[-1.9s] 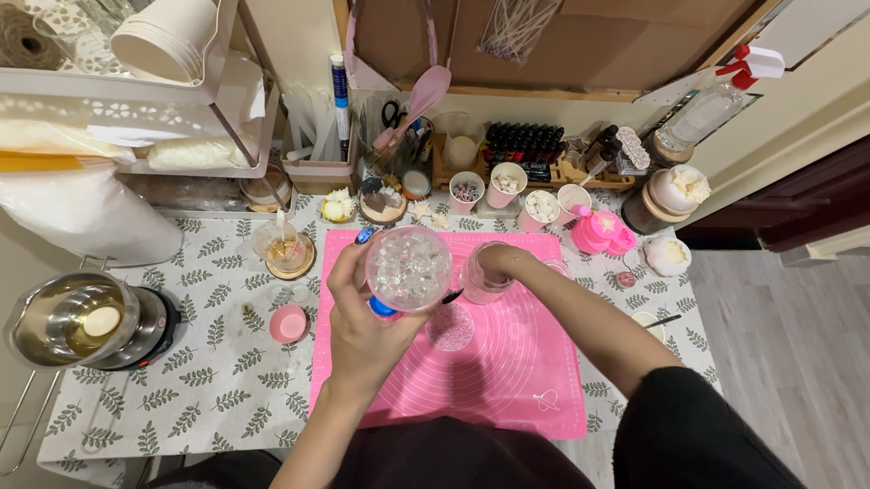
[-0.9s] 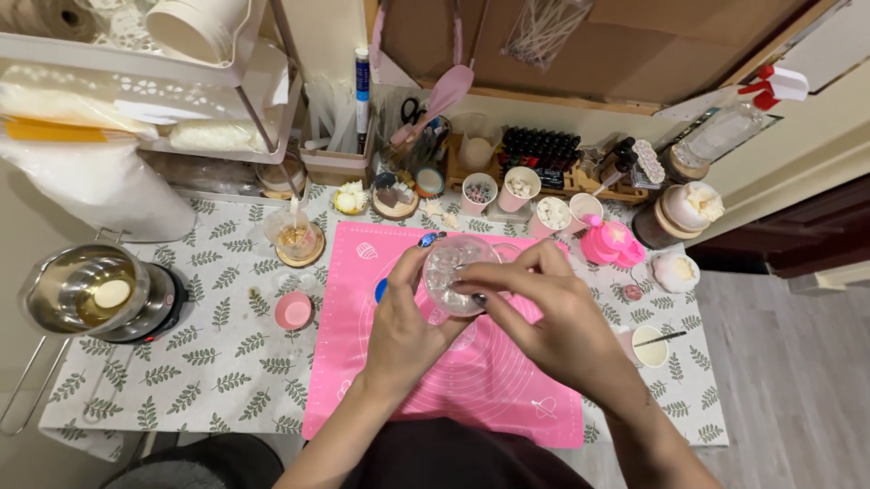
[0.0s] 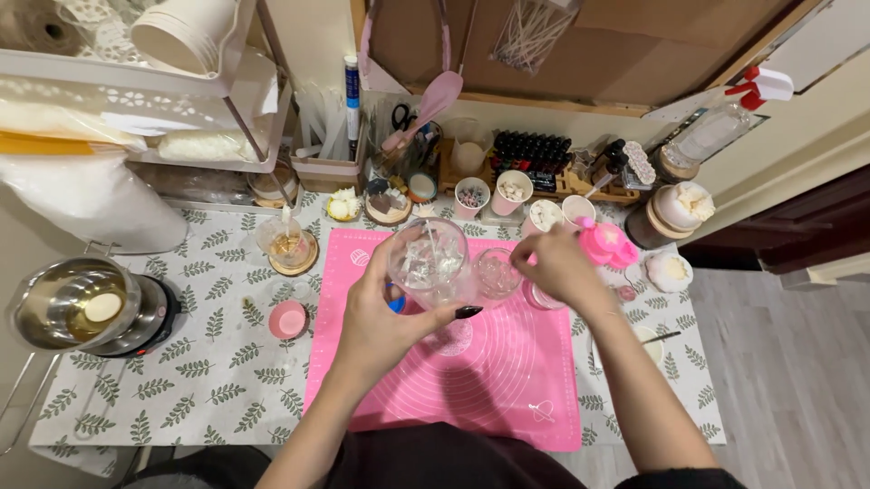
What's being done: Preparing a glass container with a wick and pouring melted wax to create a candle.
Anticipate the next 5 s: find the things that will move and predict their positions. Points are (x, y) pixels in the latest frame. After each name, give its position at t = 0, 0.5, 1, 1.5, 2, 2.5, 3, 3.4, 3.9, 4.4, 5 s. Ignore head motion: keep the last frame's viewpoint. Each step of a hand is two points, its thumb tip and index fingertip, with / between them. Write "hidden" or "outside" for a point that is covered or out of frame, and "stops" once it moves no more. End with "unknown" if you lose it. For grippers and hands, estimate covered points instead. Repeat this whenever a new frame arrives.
clear candle glass with wick: (431, 266) (425, 255) (444, 268) (449, 275) (446, 273) (433, 275) (435, 276) (430, 274) (449, 273) (454, 281) (457, 276)
clear gel wax chunk: hidden hidden hidden hidden hidden hidden hidden hidden (530, 237) (470, 274) (455, 280)
left hand: (458, 308)/(415, 230) (446, 311)/(418, 214) (466, 328)/(433, 228) (471, 332)/(434, 231) (470, 333)/(435, 231) (457, 332)/(419, 236) (461, 330)/(423, 239) (458, 327)/(417, 237) (474, 324)/(434, 238) (479, 327)/(442, 242) (472, 327)/(439, 240)
right hand: (516, 264)/(515, 258) (494, 279)/(500, 267) (498, 273)/(503, 266) (487, 270)/(493, 258) (486, 275)/(494, 259) (488, 285)/(494, 268) (487, 274)/(488, 268) (500, 277)/(503, 271) (537, 248)/(526, 222) (488, 285)/(476, 260) (497, 287)/(467, 273)

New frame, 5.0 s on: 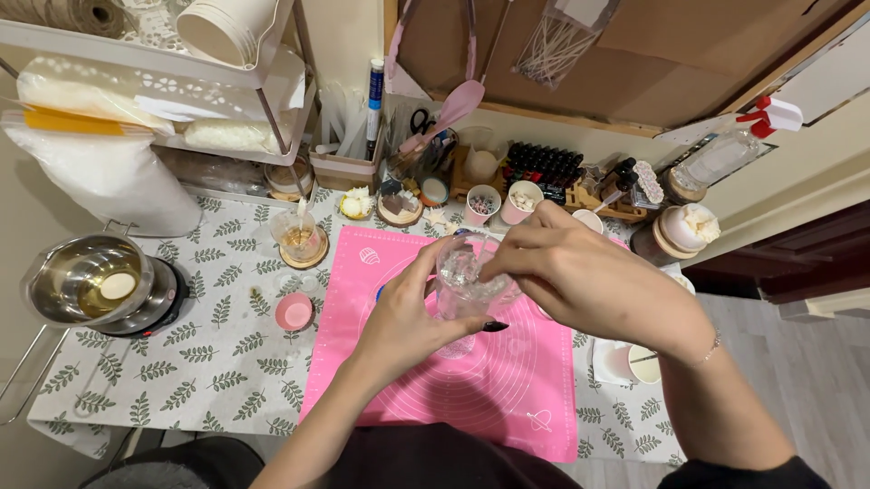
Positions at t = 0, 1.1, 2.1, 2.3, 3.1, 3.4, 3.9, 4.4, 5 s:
right hand: (515, 286)/(487, 270) (523, 289)/(501, 272) (527, 296)/(483, 276) (531, 295)/(497, 280) (523, 304)/(503, 300) (533, 291)/(501, 265) (530, 299)/(494, 282) (541, 300)/(503, 265) (513, 301)/(494, 266)

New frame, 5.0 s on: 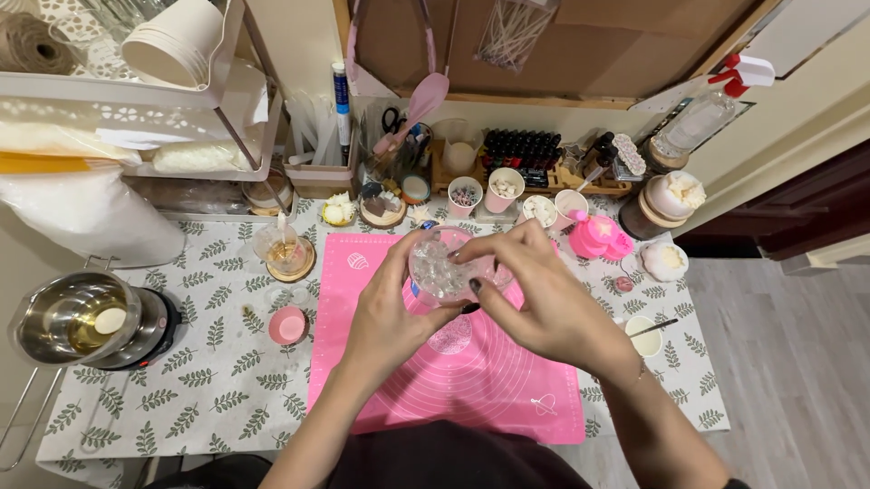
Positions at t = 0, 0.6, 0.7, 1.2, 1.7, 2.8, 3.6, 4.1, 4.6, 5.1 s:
clear candle glass with wick: (444, 266) (443, 268) (443, 268) (436, 259) (451, 270) (423, 260) (384, 256) (358, 255) (352, 271) (357, 263)
left hand: (467, 308)/(424, 232) (465, 304)/(420, 234) (466, 305)/(420, 234) (460, 299)/(409, 228) (470, 313)/(426, 236) (442, 306)/(406, 234) (399, 273)/(370, 233) (376, 264)/(344, 232) (370, 284)/(329, 250) (420, 312)/(370, 282)
right hand: (484, 295)/(460, 262) (454, 289)/(451, 270) (464, 283)/(460, 267) (453, 284)/(444, 266) (458, 270)/(447, 253) (478, 248)/(458, 226) (493, 326)/(498, 319) (486, 259)/(488, 264) (510, 258)/(505, 260) (535, 324)/(543, 313)

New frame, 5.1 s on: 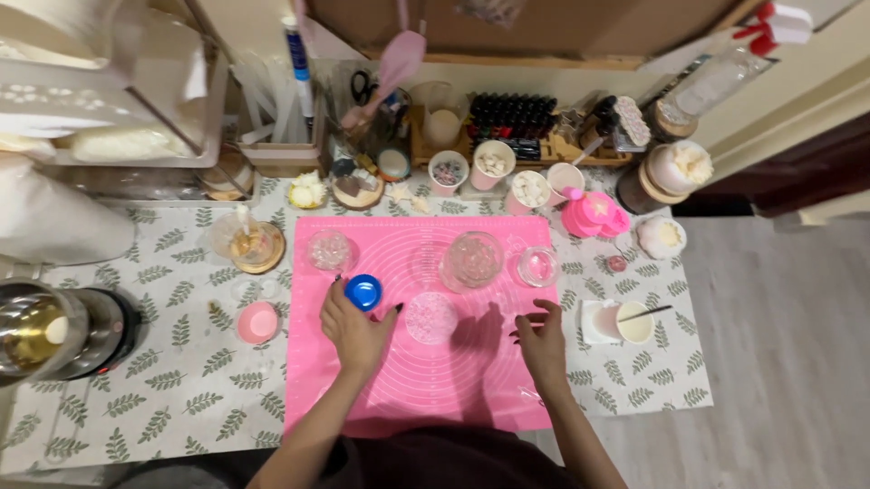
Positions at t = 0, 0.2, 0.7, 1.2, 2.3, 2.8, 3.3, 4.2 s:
blue silicone cupcake mold: (362, 292) (362, 292) (289, 318) (247, 331) (357, 270) (333, 229) (358, 204) hidden
teal cupcake mold with white inside: (393, 164) (393, 164) (393, 164) (393, 164) (393, 164) (392, 169) (379, 194) (364, 214)
left hand: (397, 310)/(339, 279) (399, 308)/(339, 286) (275, 327)/(267, 324) (237, 337)/(211, 340) (335, 278)/(343, 264) (306, 240)/(322, 230) (341, 209)/(340, 195) (342, 209)/(350, 203)
right hand: (523, 319)/(533, 304) (523, 315)/(527, 306) (429, 389)/(430, 387) (382, 382)/(381, 377) (383, 222)/(365, 244) (394, 177)/(393, 183) (395, 202)/(387, 199) (385, 221)/(380, 209)

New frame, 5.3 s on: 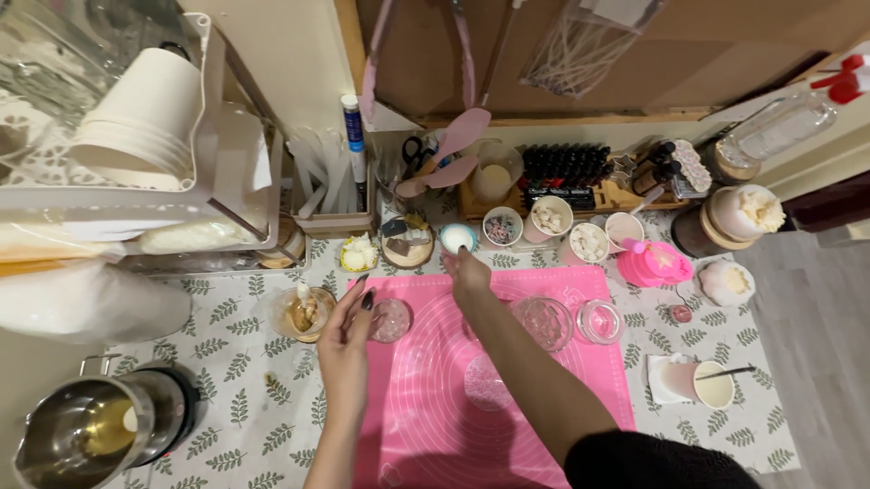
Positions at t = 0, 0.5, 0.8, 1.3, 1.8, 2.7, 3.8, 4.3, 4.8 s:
tall glass jar of gel wax: (542, 325) (542, 325) (542, 325) (542, 325) (542, 325) (554, 349) (549, 347) (518, 341) (349, 345)
round glass jar lid: (598, 321) (598, 321) (598, 321) (598, 321) (597, 324) (562, 340) (554, 336) (524, 346) (366, 314)
teal cupcake mold with white inside: (457, 239) (440, 218) stops
left hand: (365, 311)/(360, 285) (332, 332)/(355, 328) (370, 369)/(387, 372) (429, 403)/(454, 420) (508, 439)/(489, 399) (601, 371)/(560, 318) (585, 410)/(504, 347) (492, 353)/(490, 337) unknown
right hand: (461, 249)/(456, 251) (448, 234)/(457, 231) (467, 362)/(459, 369) (500, 392)/(482, 419) (580, 348)/(626, 308) (596, 339)/(557, 331) (552, 366)/(560, 292) (523, 348)/(535, 311) (374, 375)/(353, 247)

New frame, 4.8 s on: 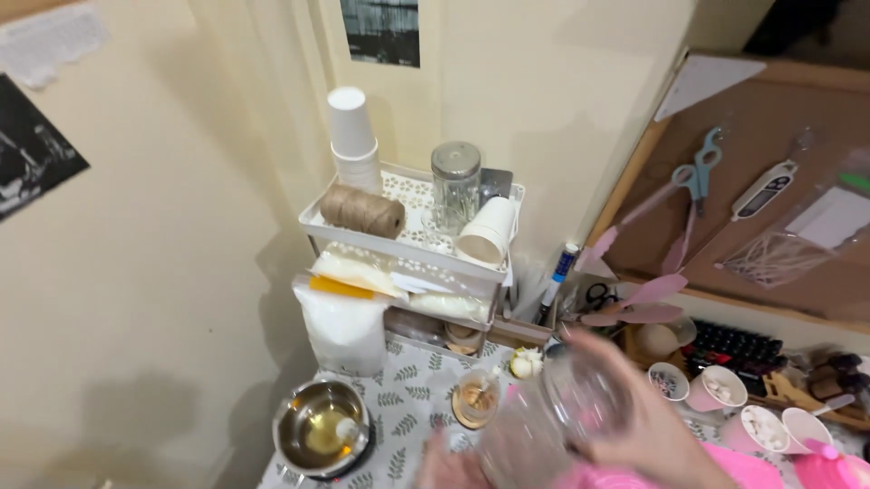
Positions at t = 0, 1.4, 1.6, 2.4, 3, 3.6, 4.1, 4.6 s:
tall glass jar of gel wax: (546, 414) (386, 153) (384, 163) stops
round glass jar lid: (587, 387) (381, 119) stops
right hand: (577, 443)/(574, 337) (373, 145)/(408, 93) unknown

